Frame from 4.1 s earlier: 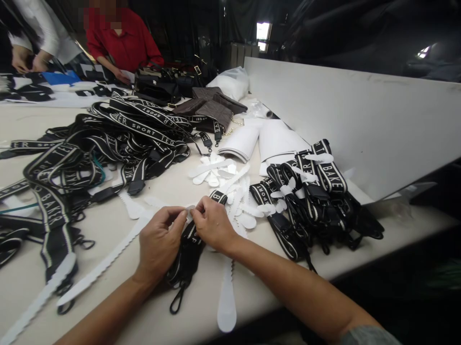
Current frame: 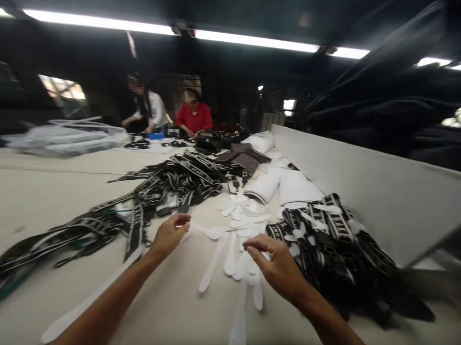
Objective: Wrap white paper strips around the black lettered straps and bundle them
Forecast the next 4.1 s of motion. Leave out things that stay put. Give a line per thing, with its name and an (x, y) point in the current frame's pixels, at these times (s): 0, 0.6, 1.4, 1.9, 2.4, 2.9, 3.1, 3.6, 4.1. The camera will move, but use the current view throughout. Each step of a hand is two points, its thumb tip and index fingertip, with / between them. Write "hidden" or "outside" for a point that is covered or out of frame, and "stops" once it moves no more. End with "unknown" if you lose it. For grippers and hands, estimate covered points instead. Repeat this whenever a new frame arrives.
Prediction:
black lettered strap: (137, 220) (133, 215) (133, 190) (132, 47) (191, 326) (208, 289) (200, 277) (193, 297) (194, 291)
left hand: (188, 223)/(187, 221) (142, 189)/(135, 192) unknown
right hand: (250, 248)/(244, 249) (234, 260)/(227, 264) (238, 256)/(229, 258) unknown

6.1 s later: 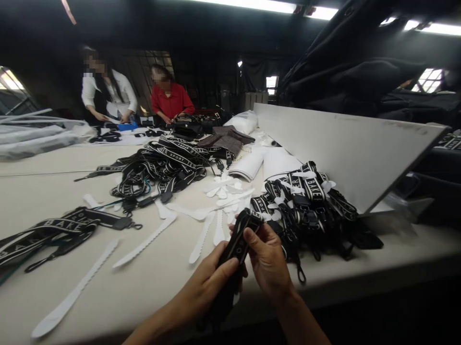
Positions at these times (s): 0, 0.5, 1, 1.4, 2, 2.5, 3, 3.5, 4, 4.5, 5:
black lettered strap: (234, 257) (137, 180) (121, 188) (162, 204) (186, 219) (180, 218) (183, 221) (187, 238) (186, 242) stops
white paper strip: (189, 212) (189, 212) (178, 212) (207, 184) (197, 203) (189, 206) (191, 213) stops
left hand: (239, 257)/(242, 264) (144, 179)/(144, 179) (126, 183)/(129, 185) (164, 195)/(172, 197) (191, 203)/(195, 210) (186, 202)/(189, 210) (191, 208)/(190, 215) (200, 217)/(200, 213) (197, 212)/(195, 216) (195, 209)/(193, 213) (192, 212)/(194, 217)
right hand: (244, 230)/(242, 220) (198, 198)/(197, 198) (184, 220)/(184, 213) (194, 191)/(195, 191) (196, 202)/(197, 208) (196, 211)/(190, 207) (195, 213)/(190, 216) (195, 211)/(194, 214) (194, 217)/(198, 218) (197, 211)/(201, 215) (193, 212)/(198, 217)

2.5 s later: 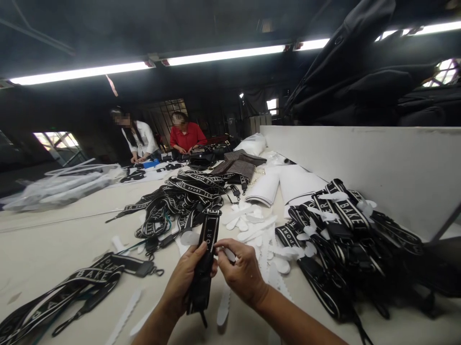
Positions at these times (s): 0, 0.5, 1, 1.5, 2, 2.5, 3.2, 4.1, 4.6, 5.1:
black lettered strap: (204, 262) (207, 264) (214, 286) (212, 291) (213, 291) (215, 291) (219, 290) (216, 308) (268, 259) (317, 259)
white paper strip: (212, 246) (215, 254) (218, 251) (217, 249) (218, 251) (217, 253) (221, 252) (207, 263) (247, 269) (279, 270)
left hand: (210, 242)/(213, 251) (214, 248)/(214, 255) (224, 259)/(224, 252) (221, 252)/(219, 256) (219, 249)/(217, 253) (216, 252)/(218, 257) (220, 250)/(222, 248) (205, 257)/(200, 262) unknown
right hand: (221, 253)/(214, 249) (219, 254)/(214, 258) (219, 251)/(218, 254) (218, 257)/(222, 258) (221, 250)/(225, 255) (217, 252)/(223, 257) (228, 253)/(226, 255) (221, 268)/(218, 276) (280, 271)/(255, 287) (331, 272)/(308, 266)

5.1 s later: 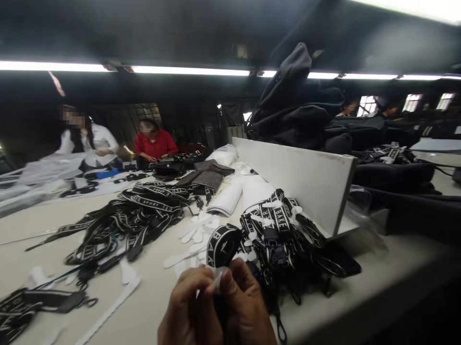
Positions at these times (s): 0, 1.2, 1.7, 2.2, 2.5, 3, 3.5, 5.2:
black lettered strap: (222, 264) hidden (257, 211) stops
white paper strip: (218, 279) (261, 219) stops
long serrated white paper strip: (76, 342) (76, 342) (76, 342) (100, 327) (111, 323) (111, 323) hidden hidden
white paper strip: (124, 272) (124, 272) (124, 272) (118, 301) (120, 306) (120, 306) (120, 306) hidden
heap of black lettered straps: (130, 220) (130, 220) (130, 220) (130, 220) (142, 217) (150, 215) (153, 214) (139, 232)
left hand: (208, 274)/(209, 279) (110, 321)/(111, 324) (109, 274)/(122, 264) (116, 291)/(126, 293) (135, 240)/(129, 239) (153, 242)/(148, 236) (188, 224)/(186, 227) (171, 219)/(170, 220)

